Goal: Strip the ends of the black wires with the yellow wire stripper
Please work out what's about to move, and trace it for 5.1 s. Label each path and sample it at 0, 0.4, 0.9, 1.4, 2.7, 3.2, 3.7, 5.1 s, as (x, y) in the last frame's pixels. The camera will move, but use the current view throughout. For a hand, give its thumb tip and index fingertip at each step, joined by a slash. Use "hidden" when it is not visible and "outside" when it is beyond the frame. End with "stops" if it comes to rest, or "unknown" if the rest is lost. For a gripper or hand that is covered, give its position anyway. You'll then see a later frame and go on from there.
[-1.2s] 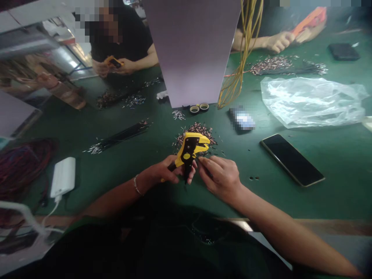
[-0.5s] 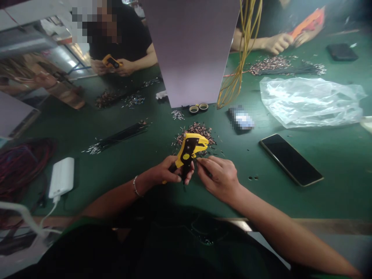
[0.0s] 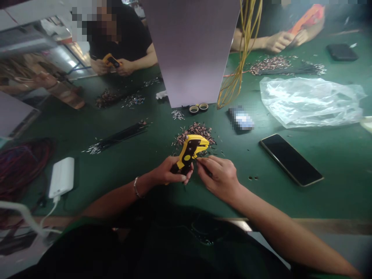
yellow and black wire stripper: (187, 156) (188, 156) (187, 155) (187, 153) (183, 150) stops
short black wire: (198, 160) (197, 159) (196, 159) (199, 158) (202, 154) stops
left hand: (188, 180)/(192, 171) (190, 179)/(190, 172) (190, 176)/(187, 172) (184, 181)/(192, 170) (176, 177)/(191, 165) stops
right hand: (199, 163)/(196, 170) (200, 164)/(196, 169) (200, 162)/(195, 166) (203, 160)/(196, 163) (205, 156)/(201, 160) (205, 155)/(201, 159) (203, 156)/(199, 156) (205, 155)/(200, 155)

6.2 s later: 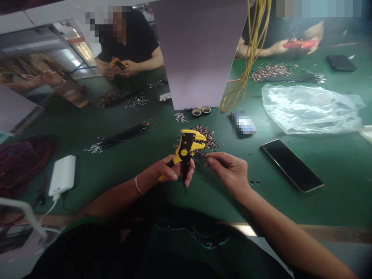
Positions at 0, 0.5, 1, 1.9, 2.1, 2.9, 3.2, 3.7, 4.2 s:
yellow and black wire stripper: (184, 151) (183, 149) (187, 154) (190, 158) (190, 158) (189, 159) (191, 160) (190, 158) (187, 153)
short black wire: (206, 157) (209, 155) (208, 156) (201, 161) (200, 161) (199, 162) (200, 163) (200, 162) (211, 151)
left hand: (177, 180)/(194, 167) (175, 177)/(193, 166) (180, 182)/(195, 166) (186, 186)/(197, 173) (186, 187)/(196, 174) (192, 181)/(193, 177) (193, 181)/(192, 177) (193, 177)/(188, 174) (185, 181)/(194, 169)
right hand: (209, 159)/(205, 159) (210, 157)/(208, 157) (210, 159)/(205, 160) (203, 168)/(197, 166) (202, 168)/(196, 168) (202, 167)/(196, 170) (203, 167)/(196, 170) (203, 166)/(196, 167) (214, 156)/(206, 153)

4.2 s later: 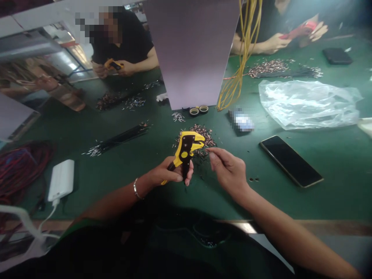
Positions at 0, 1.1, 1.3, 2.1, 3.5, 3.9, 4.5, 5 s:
yellow and black wire stripper: (185, 153) (181, 152) (181, 153) (183, 156) (182, 155) (183, 155) (183, 151) (178, 144)
left hand: (183, 182)/(193, 169) (174, 181)/(191, 169) (174, 182)/(191, 170) (176, 184)/(192, 171) (179, 182)/(188, 174) (183, 180)/(187, 175) (185, 177)/(184, 173) (180, 169)/(184, 162)

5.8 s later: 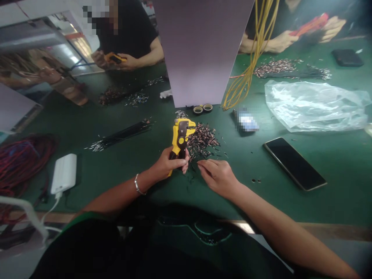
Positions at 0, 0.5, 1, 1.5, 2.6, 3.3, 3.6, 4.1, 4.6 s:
yellow and black wire stripper: (180, 141) (178, 140) (182, 145) (187, 152) (189, 155) (189, 157) (190, 157) (189, 157) (187, 150)
short black wire: (198, 163) (204, 159) (209, 152) (209, 155) (203, 158) (202, 159) (201, 159) (201, 158) (201, 154)
left hand: (190, 162)/(187, 157) (186, 163)/(186, 155) (180, 173)/(193, 157) (185, 180)/(196, 164) (189, 181)/(196, 169) (192, 180)/(194, 174) (193, 180)/(193, 174) (193, 177)/(189, 174) (191, 174)/(189, 168)
right hand: (201, 166)/(195, 166) (206, 162)/(200, 163) (211, 155)/(205, 155) (211, 157)/(206, 161) (204, 159)/(202, 169) (203, 161)/(202, 169) (204, 161)/(203, 169) (204, 162)/(202, 169) (203, 156)/(198, 160)

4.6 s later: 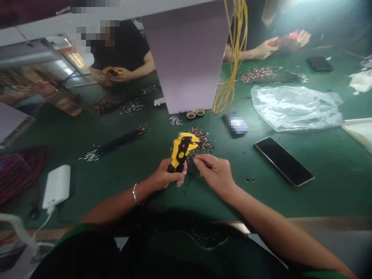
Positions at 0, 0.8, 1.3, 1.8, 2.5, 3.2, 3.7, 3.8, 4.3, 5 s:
yellow and black wire stripper: (181, 154) (178, 148) (179, 147) (181, 146) (178, 144) (178, 144) (180, 148) (180, 150) (179, 150) (181, 155)
short black wire: (195, 157) (199, 149) (204, 146) (239, 132) (214, 142) (238, 132) (207, 149) (207, 150) (203, 154) (209, 150)
left hand: (187, 177)/(185, 171) (179, 172)/(187, 160) (179, 170)/(188, 159) (176, 175)/(189, 153) (176, 172)/(189, 151) (173, 171)/(188, 149) (170, 177)/(192, 155) (170, 178)/(192, 156) (170, 179)/(191, 159) (170, 183)/(192, 164)
right hand: (197, 160)/(192, 163) (200, 152)/(199, 150) (202, 149)/(203, 150) (238, 132)/(239, 131) (214, 144)/(213, 144) (238, 134)/(237, 133) (209, 151)/(207, 151) (209, 153)/(207, 153) (206, 157)/(202, 159) (211, 152)/(207, 154)

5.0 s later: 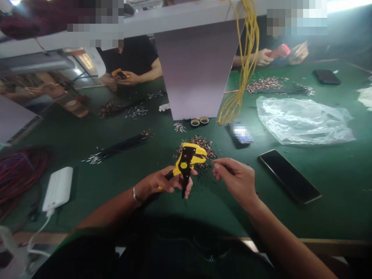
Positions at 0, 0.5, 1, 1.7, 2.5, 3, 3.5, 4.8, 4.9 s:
yellow and black wire stripper: (184, 164) (183, 167) (184, 168) (184, 167) (184, 167) (184, 167) (183, 160) (180, 154) (177, 154)
short black wire: (213, 161) (210, 162) (210, 162) (210, 163) (211, 162) (210, 161) (212, 160) (196, 178) (194, 177)
left hand: (172, 194)/(195, 174) (175, 196)/(196, 176) (175, 197)/(195, 179) (175, 197)/(191, 185) (180, 194)/(187, 186) (184, 192)/(185, 187) (181, 186)/(184, 181) (185, 177)/(185, 169) (185, 177)/(185, 169)
right hand: (214, 164)/(211, 166) (213, 164)/(209, 167) (213, 165)/(209, 167) (213, 165)/(208, 167) (213, 165)/(208, 166) (213, 165)/(208, 166) (214, 163)/(208, 164) (199, 180)/(192, 183) (199, 180)/(193, 184)

